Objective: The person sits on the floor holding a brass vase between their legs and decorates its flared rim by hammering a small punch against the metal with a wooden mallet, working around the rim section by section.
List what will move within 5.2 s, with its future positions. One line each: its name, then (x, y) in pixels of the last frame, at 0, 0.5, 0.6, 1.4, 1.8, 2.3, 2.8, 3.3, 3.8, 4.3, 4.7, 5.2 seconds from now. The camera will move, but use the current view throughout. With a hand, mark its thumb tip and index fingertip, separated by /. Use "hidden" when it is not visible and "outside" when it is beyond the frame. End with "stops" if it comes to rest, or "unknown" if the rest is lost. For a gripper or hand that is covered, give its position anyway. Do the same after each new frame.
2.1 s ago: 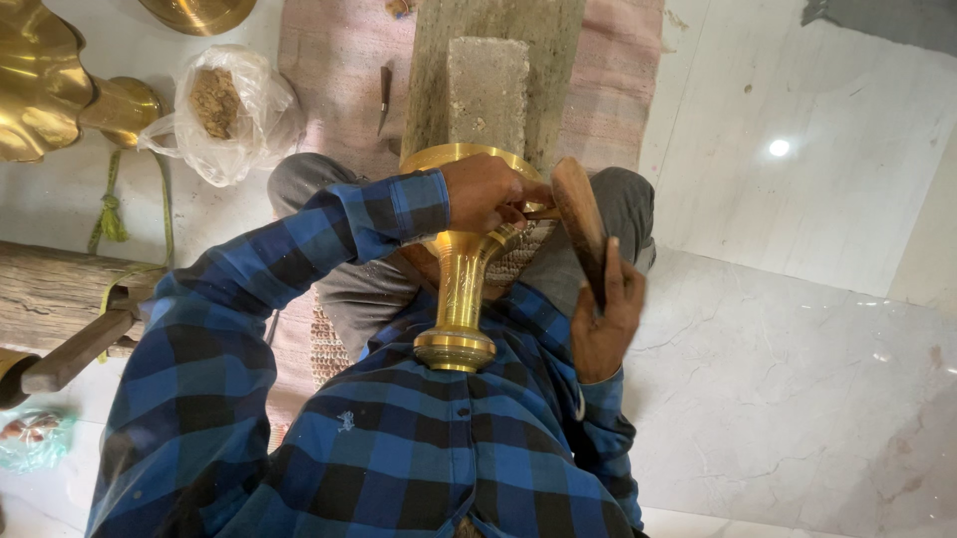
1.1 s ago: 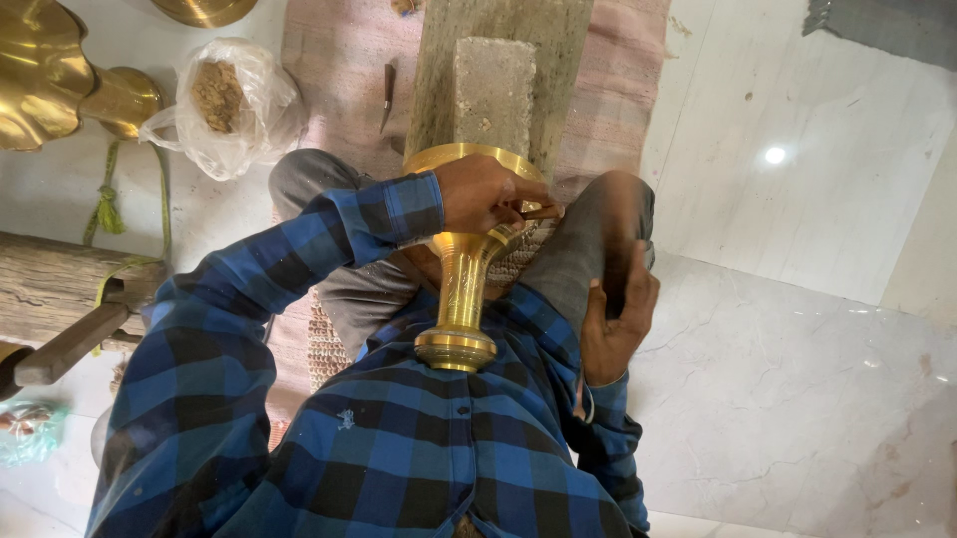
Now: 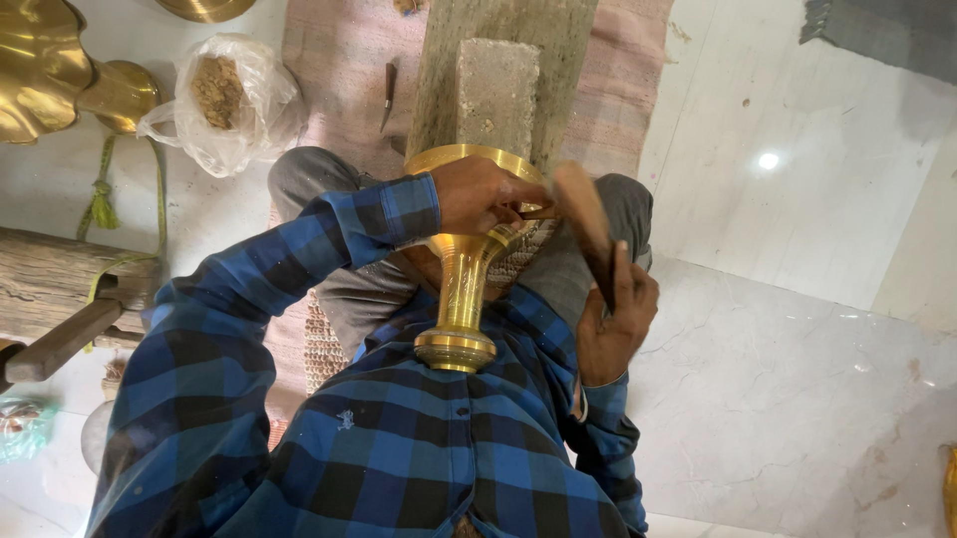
wooden mallet stick: (589, 230) (620, 238) (598, 236) (601, 219) (576, 216) (575, 209) (574, 209) (621, 205) (570, 185) (582, 189) (567, 195) (560, 187)
small metal punch: (534, 212) (533, 212) (533, 213) (531, 209) (528, 208) (525, 206) (523, 205) stops
left hand: (495, 210)/(555, 200) (498, 217)/(550, 196) (501, 218)/(553, 193) (499, 206)/(550, 192) (501, 209)/(542, 189) (494, 208)/(537, 188) (498, 211)/(538, 190) (499, 216)/(535, 185) (500, 210)/(534, 184) (497, 212)/(536, 182) (499, 213)/(531, 185) (502, 212)/(531, 177)
right hand: (596, 288)/(623, 243) (602, 286)/(644, 245) (599, 284)/(639, 243) (604, 283)/(631, 234) (600, 279)/(610, 228) (602, 278)/(611, 224) (603, 274)/(609, 221) (611, 264)/(648, 216) (616, 251)/(616, 195) (622, 251)/(629, 196) (608, 244)/(605, 196) (610, 247)/(604, 194)

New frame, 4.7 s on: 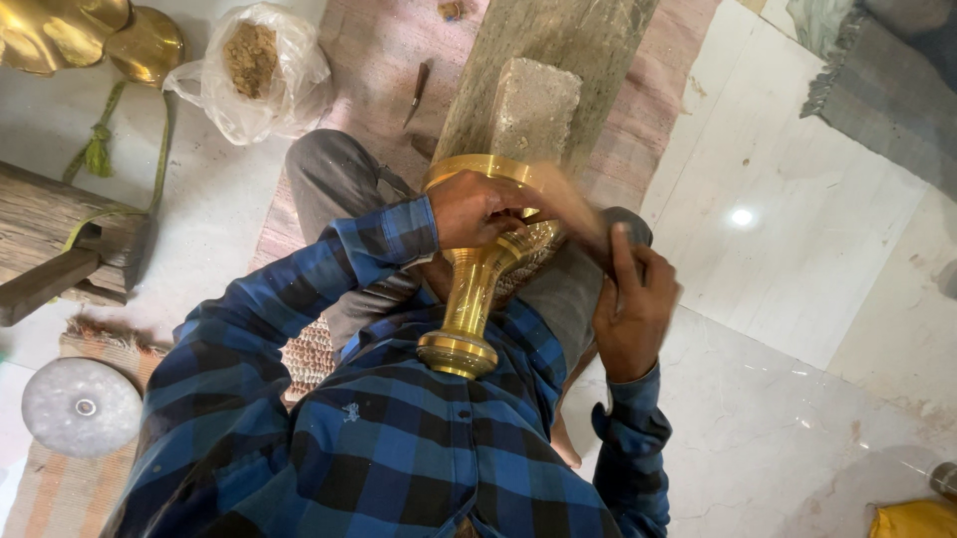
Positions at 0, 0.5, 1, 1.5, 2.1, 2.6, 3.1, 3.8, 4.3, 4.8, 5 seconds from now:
wooden mallet stick: (580, 221) (575, 212) (579, 210) (577, 210) (643, 213) (616, 210) (632, 200) (607, 196) (558, 187) (564, 188) (586, 180)
small metal punch: (534, 218) (533, 217) (535, 215) (531, 215) (529, 210) (527, 209) (526, 210) (522, 204) stops
left hand: (511, 227)/(547, 206) (514, 226)/(548, 198) (512, 225)/(548, 203) (512, 225)/(543, 201) (514, 224)/(539, 196) (514, 221)/(538, 191) (509, 224)/(533, 194) (509, 221)/(529, 194) stops
right hand: (611, 274)/(617, 229) (612, 278)/(617, 226) (619, 276)/(622, 226) (620, 274)/(624, 225) (612, 260)/(654, 218) (611, 262)/(637, 212) (615, 260)/(654, 208) (610, 252)/(638, 198) (625, 255)/(607, 197) (616, 252)/(603, 197) (607, 244)/(621, 188)

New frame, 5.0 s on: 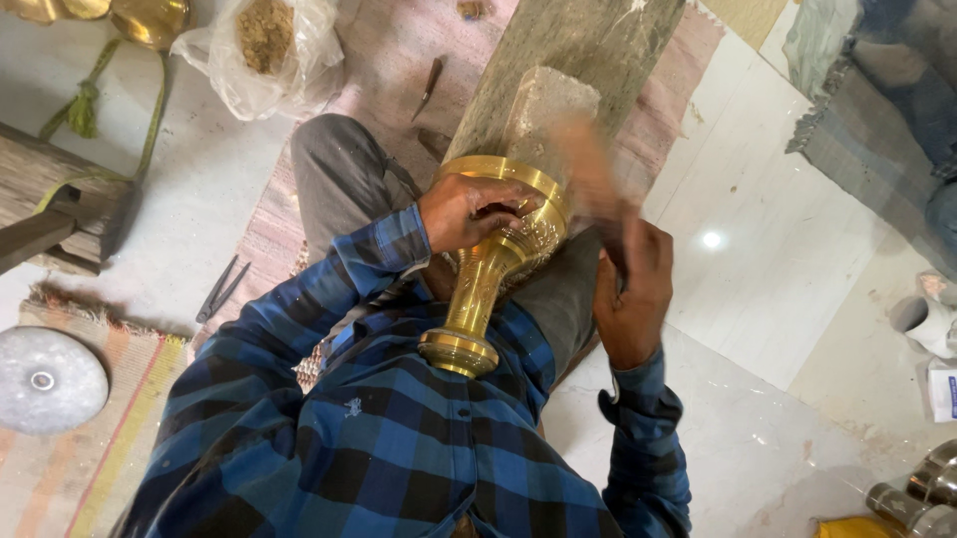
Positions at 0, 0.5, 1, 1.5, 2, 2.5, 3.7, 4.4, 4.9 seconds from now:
wooden mallet stick: (597, 193) (619, 198) (622, 196) (603, 213) (563, 255) (577, 250) (562, 287) (586, 286) (564, 293)
small metal punch: (526, 208) (527, 210) (526, 210) (470, 181) (436, 185) (461, 181) (447, 257) (443, 266) (495, 267)
left hand: (514, 227)/(533, 198) (510, 226)/(531, 198) (509, 227)/(529, 196) (497, 185)/(499, 174) (438, 175)/(430, 140) (471, 178)/(467, 142) (465, 265)/(460, 235) (451, 266)/(445, 239) (506, 281)/(505, 249)
right hand: (610, 257)/(631, 204) (608, 260)/(643, 209) (610, 254)/(642, 206) (602, 276)/(635, 232) (535, 294)/(564, 265) (540, 289)/(574, 260) (485, 353)/(515, 319) (500, 346)/(526, 326) (493, 353)/(516, 325)

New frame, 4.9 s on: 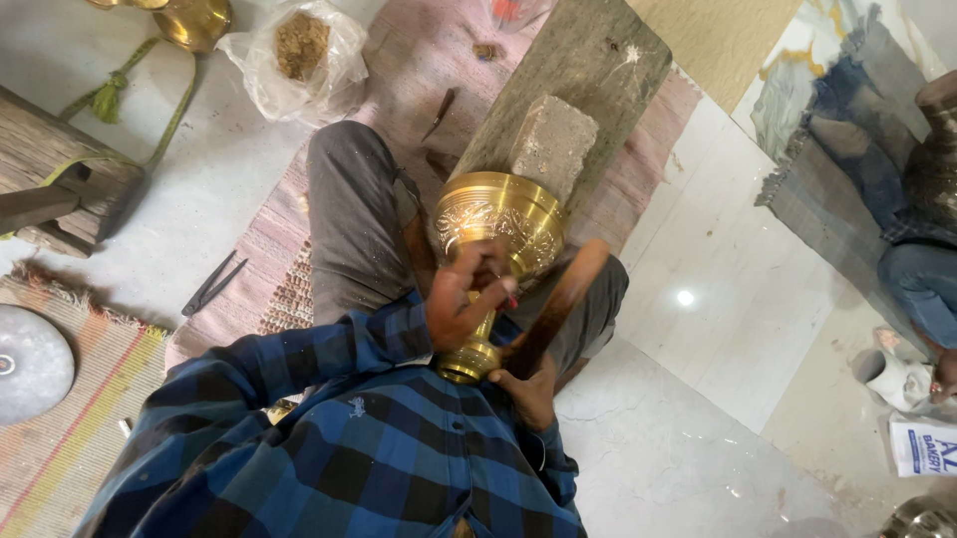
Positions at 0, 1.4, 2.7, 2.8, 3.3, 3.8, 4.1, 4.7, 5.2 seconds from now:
wooden mallet stick: (555, 309) (605, 172) (551, 131) (553, 110) (553, 103) (553, 96) (551, 137) (553, 132) (556, 129)
small metal punch: (493, 273) (520, 164) (520, 164) (521, 164) (521, 164) (524, 166) (521, 167) stops
left hand: (503, 287)/(504, 257) (525, 192)/(528, 148) (528, 189)/(526, 146) (527, 190)/(525, 148) (527, 190)/(525, 148) (529, 191)/(526, 147) (527, 197)/(522, 153) stops
right hand: (483, 365)/(506, 340) (625, 226)/(649, 179) (580, 166)/(587, 135) (588, 144)/(598, 109) (592, 146)/(605, 108) (591, 148)/(607, 107) (585, 181)/(593, 148) (582, 168)/(594, 135) (587, 171)/(599, 133)

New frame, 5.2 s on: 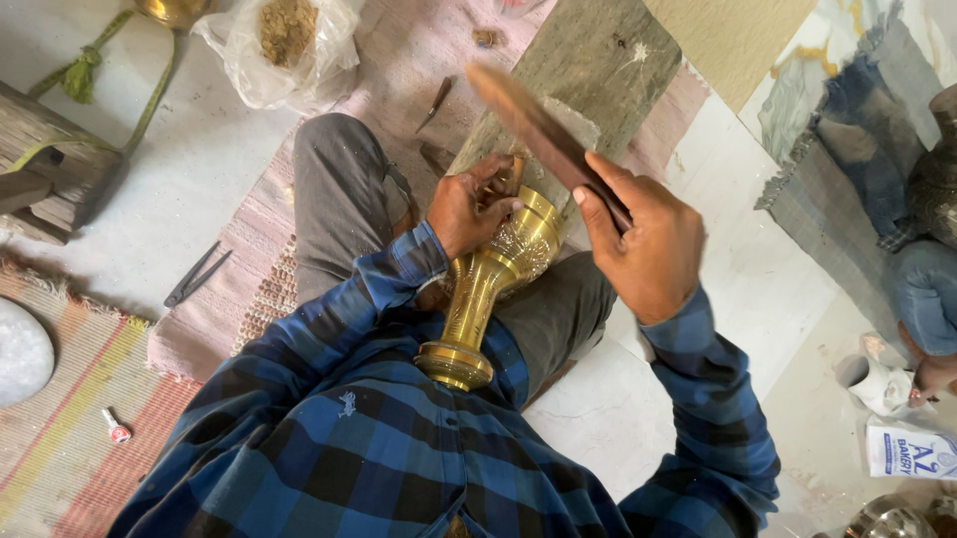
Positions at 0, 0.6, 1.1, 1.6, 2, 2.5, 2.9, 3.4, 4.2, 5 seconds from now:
wooden mallet stick: (550, 143) (545, 131) (534, 162) (535, 168) (541, 149) (527, 156) (534, 185) (535, 187) (527, 170) (528, 187)
small metal punch: (516, 176) (514, 180) (509, 183) (509, 186) (509, 188) (508, 192) (509, 204) stops
left hand: (520, 205)/(517, 161) (518, 208)/(512, 168) (517, 210)/(509, 170) (516, 210)/(507, 169) (515, 212)/(505, 172) (515, 215)/(510, 176) (514, 218)/(508, 181) (515, 222)/(507, 186) (517, 225)/(508, 188) (517, 228)/(509, 201)
right hand: (580, 189)/(595, 150) (576, 195)/(593, 153) (565, 227)/(577, 185) (565, 228)/(576, 183) (572, 207)/(591, 168) (566, 226)/(583, 177) (558, 243)/(571, 200) (565, 244)/(579, 199) (563, 255)/(581, 200) (563, 266)/(573, 218)

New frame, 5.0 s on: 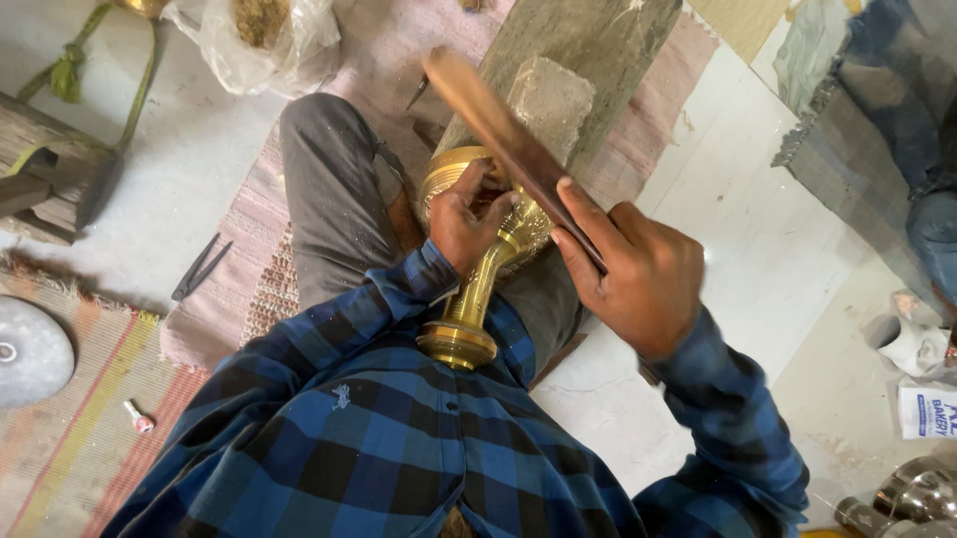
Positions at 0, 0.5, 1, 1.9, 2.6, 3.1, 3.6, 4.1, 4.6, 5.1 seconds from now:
wooden mallet stick: (516, 152) (512, 171) (525, 181) (528, 157) (684, 250) (641, 158) (621, 168) (597, 173) (590, 175) (621, 185)
small metal punch: (504, 182) (502, 202) (502, 198) (510, 194) (530, 173) (532, 183) (538, 186) (539, 187) (543, 190) (544, 194)
left hand: (514, 200)/(505, 172) (512, 204)/(509, 181) (510, 207)/(506, 170) (514, 210)/(506, 181) (526, 200)/(535, 154) (527, 203)/(530, 162) (525, 207)/(544, 169) (532, 210)/(546, 167) (531, 211)/(549, 170) (531, 211)/(549, 176)
right hand: (559, 234)/(566, 182) (559, 251)/(566, 201) (562, 254)/(569, 207) (573, 258)/(607, 208) (610, 271)/(639, 261) (634, 209)/(654, 206) (630, 215)/(648, 199) (626, 223)/(637, 204) (630, 230)/(635, 207) (627, 216)/(641, 199)

